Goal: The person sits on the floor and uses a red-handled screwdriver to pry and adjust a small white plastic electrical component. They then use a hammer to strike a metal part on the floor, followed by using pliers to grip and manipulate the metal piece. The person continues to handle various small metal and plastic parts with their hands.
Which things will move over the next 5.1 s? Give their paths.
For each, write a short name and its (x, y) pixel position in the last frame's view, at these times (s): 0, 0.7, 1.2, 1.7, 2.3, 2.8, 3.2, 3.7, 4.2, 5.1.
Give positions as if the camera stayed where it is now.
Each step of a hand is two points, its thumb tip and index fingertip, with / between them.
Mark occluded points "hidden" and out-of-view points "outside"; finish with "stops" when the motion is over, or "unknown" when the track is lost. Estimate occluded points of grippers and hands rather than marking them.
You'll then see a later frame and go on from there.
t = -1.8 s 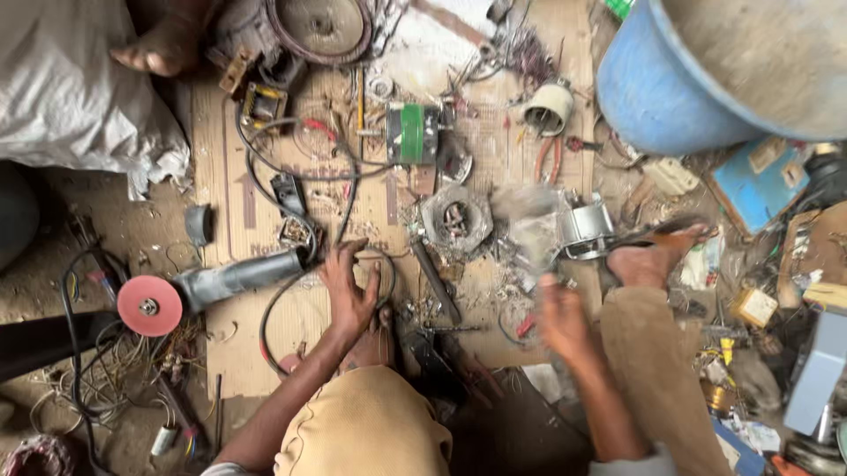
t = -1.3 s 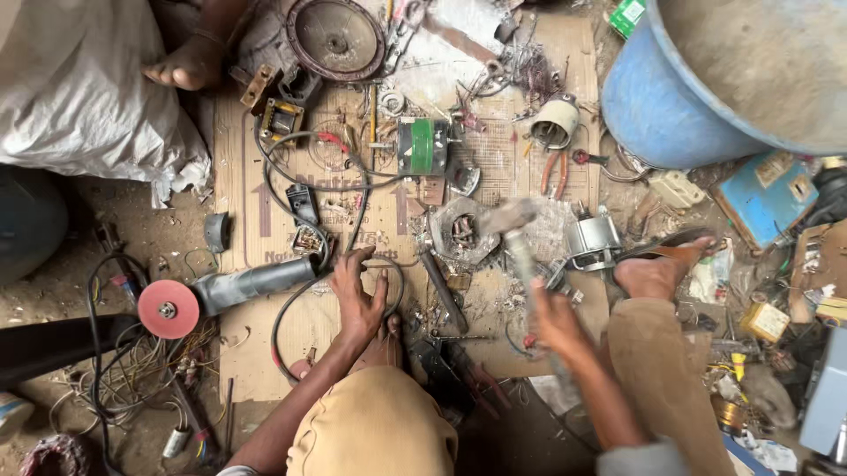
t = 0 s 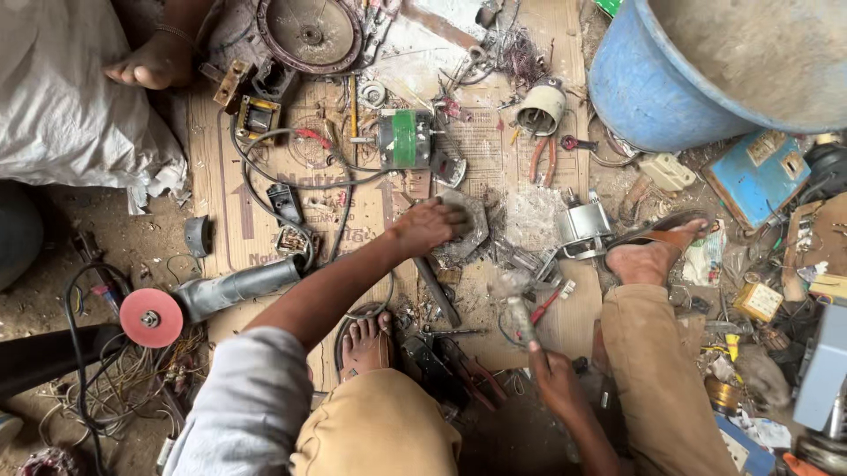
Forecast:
metal hammer: (524, 321) (520, 281) (508, 267) (500, 265) (518, 236) (486, 260) (542, 254) (519, 305) (490, 282) (496, 305)
small round metal motor part: hidden (454, 220) (454, 217) (455, 227) (451, 221) (451, 221) (451, 221) (448, 227) (430, 234) (446, 275)
left hand: (440, 225)/(472, 214) (443, 243)/(450, 221) (455, 243)/(460, 219) (459, 255)/(451, 201) (396, 267)/(363, 218) (398, 276)/(378, 227) (413, 276)/(407, 241) (453, 232)/(458, 225) (419, 247)/(423, 238) (430, 289)/(435, 281)
right hand: (533, 344)/(537, 370) (525, 312)/(524, 318) (509, 293)/(509, 310) (504, 292)/(508, 305) (519, 268)/(520, 277) (499, 286)/(505, 307) (542, 288)/(534, 307) (523, 335)/(518, 352) (494, 310)/(495, 324) (500, 332)/(517, 318)

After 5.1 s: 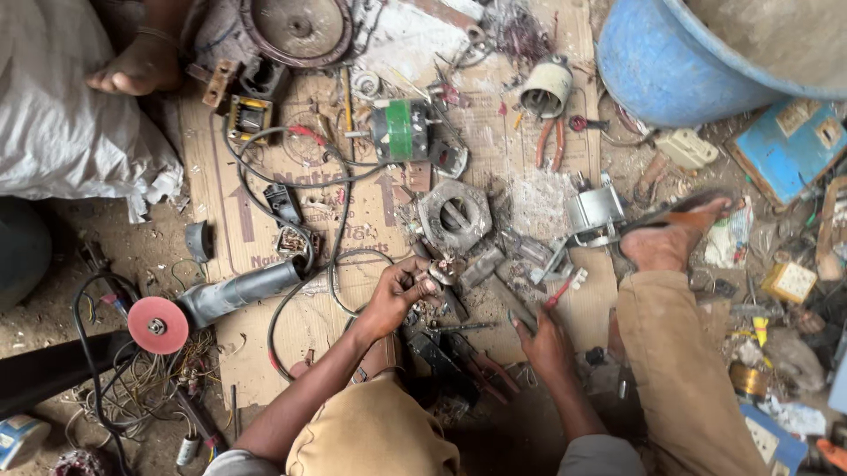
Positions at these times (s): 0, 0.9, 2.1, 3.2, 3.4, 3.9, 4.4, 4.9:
metal hammer: (506, 292) (531, 296) stops
small round metal motor part: (443, 271) (501, 331) (472, 308) (489, 315) (473, 323) (471, 321) (457, 329) (465, 326)
pliers with worn red handles: (487, 370) hidden (482, 361) (515, 360) (503, 361) (491, 366) stops
left hand: (434, 282)/(438, 273) (464, 337)/(471, 323) (455, 328)/(464, 303) (468, 340)/(476, 313) (458, 286)/(466, 308) (455, 283)/(461, 310) (443, 302)/(445, 305) (444, 301)/(441, 309)
right hand: (512, 319)/(530, 303) (479, 360)/(484, 319) (486, 358)/(499, 349) (531, 402)/(507, 365) (522, 408)/(493, 374) (499, 406)/(477, 381) (492, 395)/(497, 392) (491, 405)/(495, 401)

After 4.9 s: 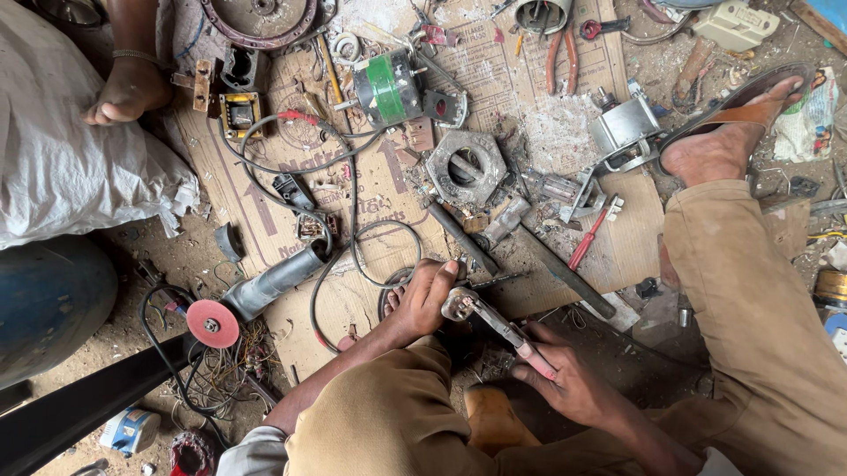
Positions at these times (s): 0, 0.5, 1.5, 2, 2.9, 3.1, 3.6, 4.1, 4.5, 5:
small round metal motor part: (458, 304) (461, 303) (472, 262) (469, 269) (454, 203) (452, 198) (460, 218) (461, 234) (459, 236) (442, 186)
pliers with worn red handles: (513, 337) (513, 342) hidden hidden (510, 302) stops
left hand: (449, 276)/(451, 283) (448, 280)/(450, 264) (447, 260)/(454, 248) (453, 258)/(462, 248) (440, 211)/(448, 177) (441, 209)/(441, 177) (442, 221)/(448, 214) (444, 230)/(447, 225) (447, 231)/(453, 231) (437, 193)/(443, 189)
right hand: (514, 373)/(520, 368) (516, 381)/(512, 372) (475, 282)/(481, 239) (461, 289)/(469, 245) (469, 209)/(465, 188) (466, 204)/(464, 181) (461, 236)/(464, 194) (463, 250)/(474, 220) (481, 241)/(471, 230) (482, 182)/(468, 163)

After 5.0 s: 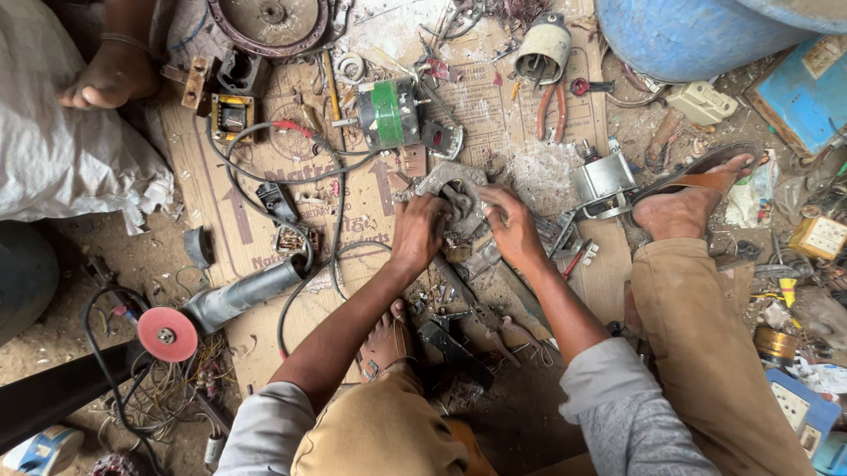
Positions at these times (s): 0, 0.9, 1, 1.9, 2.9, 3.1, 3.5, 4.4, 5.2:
metal hammer: (513, 282) (514, 284) (516, 280) (516, 243) (491, 248) (469, 243) (487, 246) (496, 296) hidden
small round metal motor part: (447, 209) (446, 208) (448, 205) (448, 208) (434, 209) (429, 215) (427, 214) (444, 258) (551, 447)
left hand: (440, 215)/(447, 212) (428, 215)/(437, 200) (435, 214)/(444, 207) (413, 253)/(403, 218) (422, 224)/(425, 213) (420, 229)/(419, 220) (416, 230)/(414, 220) (436, 270)/(436, 238) outside/(529, 407)
right hand: (486, 211)/(475, 190) (526, 314)/(540, 292) (529, 310)/(540, 290) (525, 274)/(526, 280) (498, 286)/(504, 296) (483, 278)/(491, 289) (494, 280)/(497, 294) (509, 322)/(527, 310) (566, 466)/(567, 432)

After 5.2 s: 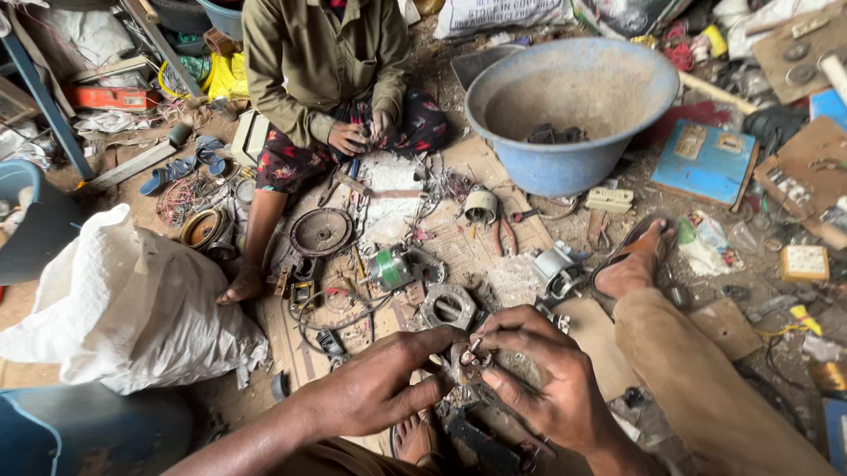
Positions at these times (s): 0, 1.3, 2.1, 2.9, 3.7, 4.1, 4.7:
small round metal motor part: (468, 357) (547, 362) (556, 387) (547, 385) (547, 384) (539, 387) (525, 363)
left hand: (443, 390)/(461, 339) (533, 366)/(539, 346) (532, 400)/(547, 357) (532, 387)/(546, 326) (534, 382)/(544, 327) (522, 370)/(510, 392) (506, 356)/(512, 331)
right hand: (488, 378)/(485, 347) (566, 382)/(554, 329) (561, 429)/(557, 361) (563, 412)/(548, 359) (568, 407)/(541, 346) (554, 416)/(540, 354) (536, 383)/(518, 337)

